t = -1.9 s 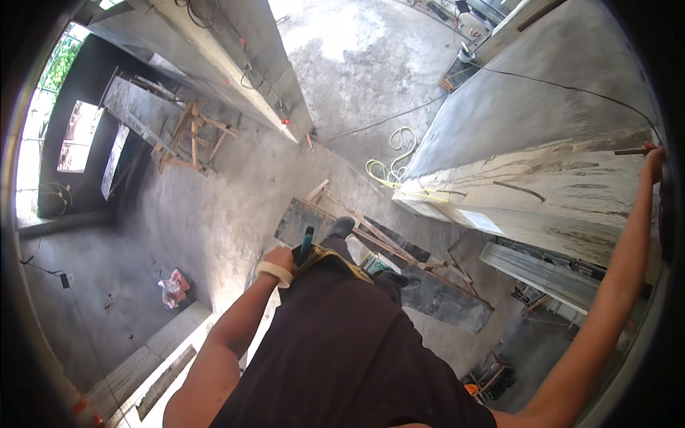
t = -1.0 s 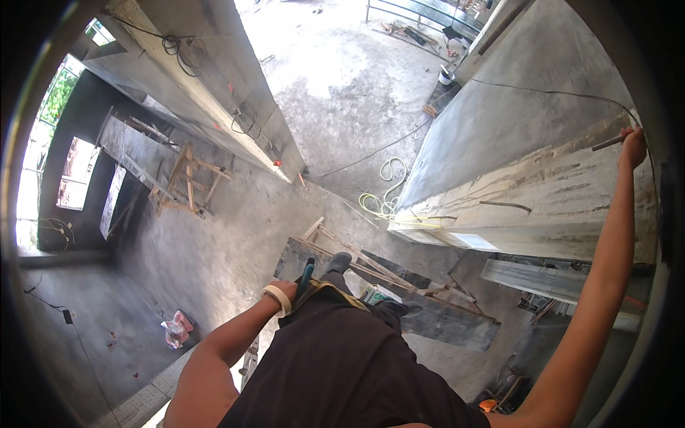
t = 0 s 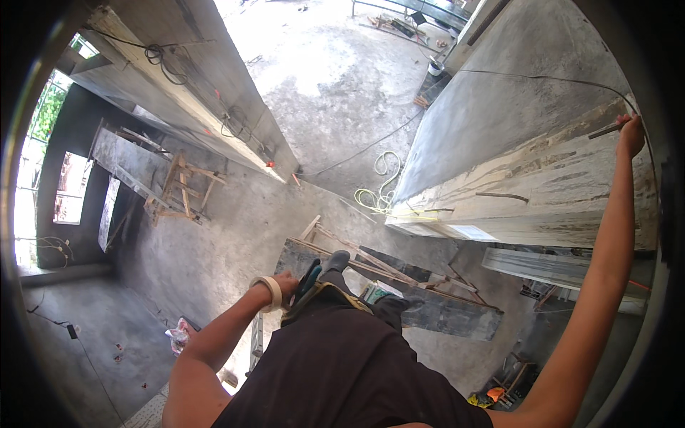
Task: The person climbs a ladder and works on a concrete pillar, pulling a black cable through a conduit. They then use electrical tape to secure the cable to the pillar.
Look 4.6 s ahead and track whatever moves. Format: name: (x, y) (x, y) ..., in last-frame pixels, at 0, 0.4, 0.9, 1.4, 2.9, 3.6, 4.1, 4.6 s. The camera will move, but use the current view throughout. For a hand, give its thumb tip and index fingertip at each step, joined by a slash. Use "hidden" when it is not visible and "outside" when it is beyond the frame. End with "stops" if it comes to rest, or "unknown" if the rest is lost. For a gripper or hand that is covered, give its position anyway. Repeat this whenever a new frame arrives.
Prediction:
black electrical tape roll: hidden (339, 240) (593, 100) hidden (493, 311) (467, 305) (474, 301) (475, 309)
long black cable: (636, 113) (634, 113) (622, 102) (625, 113) (515, 286) (474, 320) (476, 315) (492, 298)
left hand: (287, 305)/(297, 289) (332, 256)/(340, 233) (600, 115)/(603, 96) (625, 116)/(626, 106) (505, 302)/(499, 288) (462, 303)/(463, 296) (469, 306)/(478, 301) (478, 306)/(483, 295)
right hand: (634, 112)/(627, 111) (633, 113)/(626, 111) (625, 100)/(617, 105) (633, 108)/(633, 110) (494, 319)/(502, 306) (454, 312)/(489, 307) (471, 308)/(480, 296) (467, 321)/(483, 321)

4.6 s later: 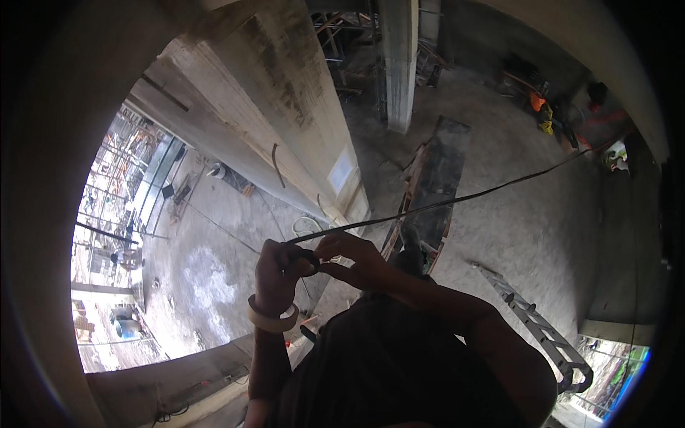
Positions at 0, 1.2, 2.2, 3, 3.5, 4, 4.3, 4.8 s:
black electrical tape roll: (305, 262) (327, 232) (324, 230) (324, 233) (309, 224) (337, 212) (272, 181) (185, 73)
long black cable: (300, 240) (354, 230) (352, 234) (350, 239) (325, 236) (279, 219) (242, 183) (181, 94)
left hand: (304, 258)/(294, 253) (341, 252)/(329, 247) (343, 247)/(329, 246) (335, 252)/(324, 251) (326, 243)/(310, 231) (276, 231)/(272, 230) (237, 193)/(227, 181) (188, 113)/(188, 112)
right hand: (324, 265)/(316, 254) (345, 238)/(342, 214) (344, 237)/(343, 218) (341, 226)/(337, 202) (328, 233)/(325, 213) (330, 221)/(332, 189) (273, 182)/(260, 156) (177, 87)/(185, 80)

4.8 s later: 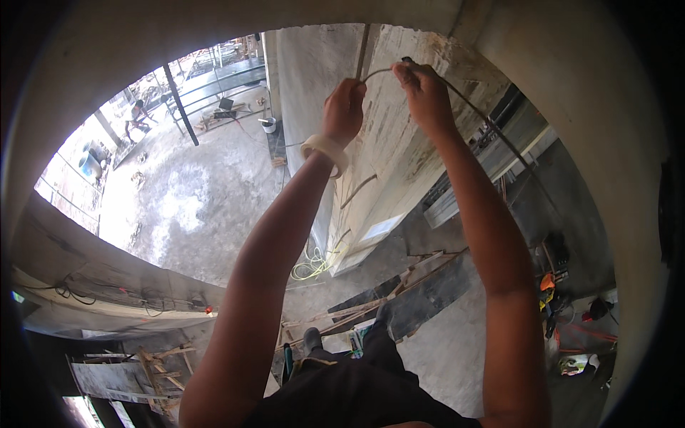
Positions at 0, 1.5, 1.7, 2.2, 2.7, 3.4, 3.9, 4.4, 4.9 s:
black electrical tape roll: (408, 64) (387, 33) (391, 39) (385, 35) (371, 27) (378, 27) (377, 25) (363, 16) (350, 20)
long black cable: (379, 71) (379, 32) (378, 30) (377, 24) (374, 23) (377, 25) (375, 20) stops
left hand: (361, 89)/(360, 88) (373, 30)/(382, 33) (373, 27)/(380, 29) (369, 29)/(373, 29) (367, 31)/(367, 33) (373, 29)/(368, 32) (369, 24)/(370, 31) (369, 23)/(373, 31) (371, 25)/(379, 33)
right hand: (395, 68)/(396, 66) (390, 16)/(385, 24) (392, 26)/(387, 28) (390, 42)/(389, 30) (372, 32)/(378, 26) (378, 30)/(382, 25) (380, 30)/(381, 20) (375, 20)/(372, 15) (356, 57)/(363, 32)

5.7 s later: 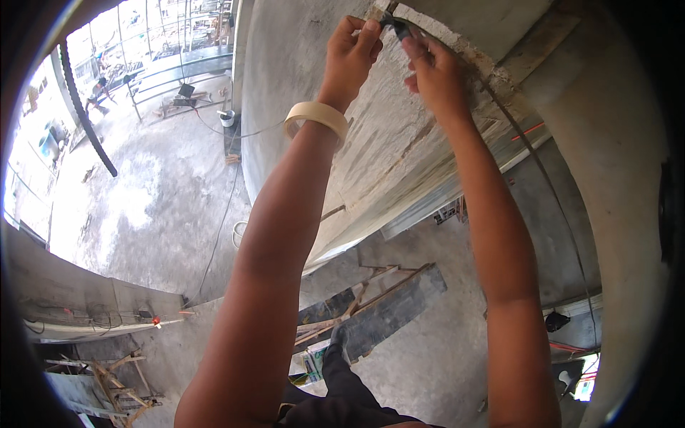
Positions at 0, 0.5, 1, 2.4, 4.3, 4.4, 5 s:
black electrical tape roll: (404, 32) (368, 6) (357, 11) (363, 12) (390, 38) (390, 37) hidden
long black cable: (390, 20) (396, 19) (404, 20) (409, 18) (374, 33) (374, 32) (432, 43)
left hand: (375, 21)/(376, 33) (379, 23)/(380, 16) (378, 30)/(380, 14) (379, 25)/(387, 17) (373, 21)/(385, 24) (373, 20)/(385, 25) (370, 19)/(372, 28)
right hand: (403, 37)/(405, 51) (385, 20)/(384, 13) (349, 39)/(359, 8) (365, 40)/(375, 19) (382, 29)/(394, 24) (382, 27)/(392, 22) (384, 27)/(379, 32)

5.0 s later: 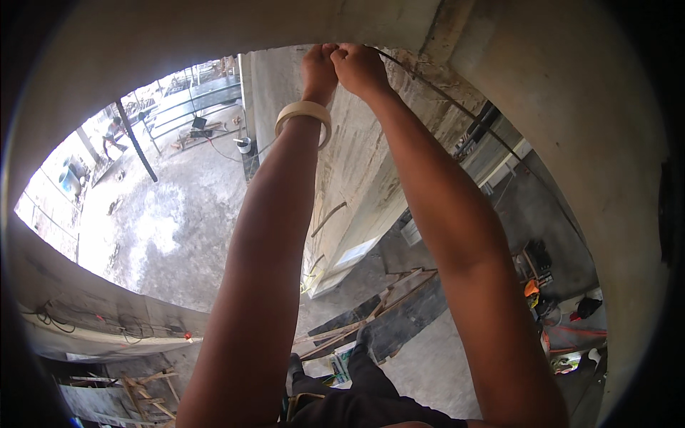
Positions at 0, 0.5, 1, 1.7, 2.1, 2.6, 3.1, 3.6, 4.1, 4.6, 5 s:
black electrical tape roll: hidden hidden (426, 356) (403, 278) (349, 106) (339, 95) (340, 94) (339, 93) (342, 91) (343, 94) (338, 94)
long black cable: (379, 51) (355, 44) (335, 51) stops
left hand: (330, 44)/(336, 50) (331, 53)/(325, 45) (321, 99)/(315, 95) (328, 95)/(325, 96) (326, 100)/(321, 96) (325, 102)/(324, 98) (326, 103)/(322, 102) (324, 100)/(322, 98) stops
right hand: (334, 50)/(336, 54) (428, 381)/(428, 382) (418, 358)/(422, 346) (392, 286)/(402, 263) (334, 117)/(349, 103) (322, 109)/(339, 97) (321, 107)/(339, 96) (320, 108)/(337, 95) (327, 105)/(341, 91) (326, 109)/(340, 95) (319, 110)/(336, 97)

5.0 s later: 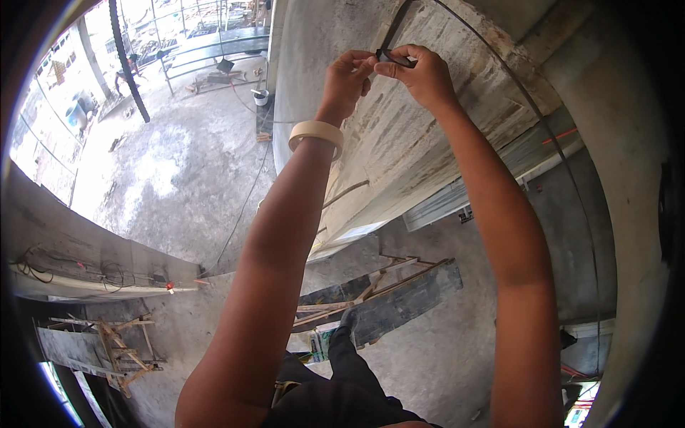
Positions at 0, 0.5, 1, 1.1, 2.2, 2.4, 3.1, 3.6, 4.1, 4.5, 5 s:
black electrical tape roll: (398, 59) (397, 60) (401, 53) (403, 50) (398, 82) (413, 65) (364, 52) (398, 72) (367, 37) (363, 37) hidden
right hand: (373, 70)/(393, 62) (373, 71)/(393, 61) (394, 58)/(404, 56) (393, 55)/(403, 51) (380, 93)/(400, 72) (408, 73)/(419, 66) (407, 25)/(415, 16) (380, 88)/(400, 71) (390, 35)/(403, 29) (356, 53)/(370, 42) (384, 55)/(398, 62)

